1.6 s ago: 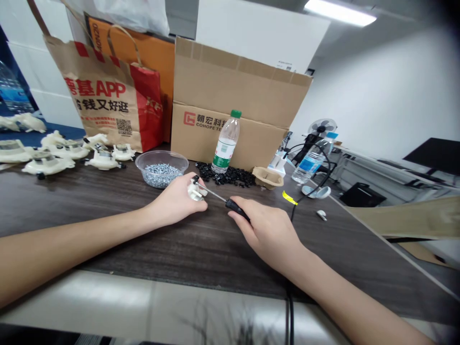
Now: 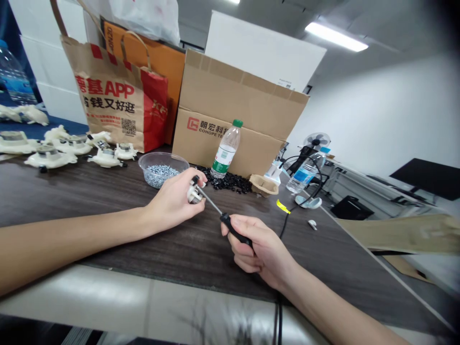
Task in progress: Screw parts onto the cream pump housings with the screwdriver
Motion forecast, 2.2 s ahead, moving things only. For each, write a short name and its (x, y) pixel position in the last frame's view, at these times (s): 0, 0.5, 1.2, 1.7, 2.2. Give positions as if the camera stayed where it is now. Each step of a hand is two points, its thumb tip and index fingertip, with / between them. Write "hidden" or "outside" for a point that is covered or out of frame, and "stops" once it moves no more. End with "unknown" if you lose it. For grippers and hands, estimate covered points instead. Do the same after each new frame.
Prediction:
black-handled screwdriver: (225, 218) (243, 217) (234, 208) stops
cream pump housing: (195, 192) (199, 185) (211, 222) (207, 231) (207, 227)
left hand: (199, 199)/(203, 185) (212, 196)/(208, 177) (224, 236)/(223, 217) (214, 247)/(218, 226) (219, 241)/(218, 220)
right hand: (231, 217)/(227, 233) (243, 214)/(241, 237) (229, 225)/(227, 215) (227, 234)/(216, 232) (227, 228)/(223, 224)

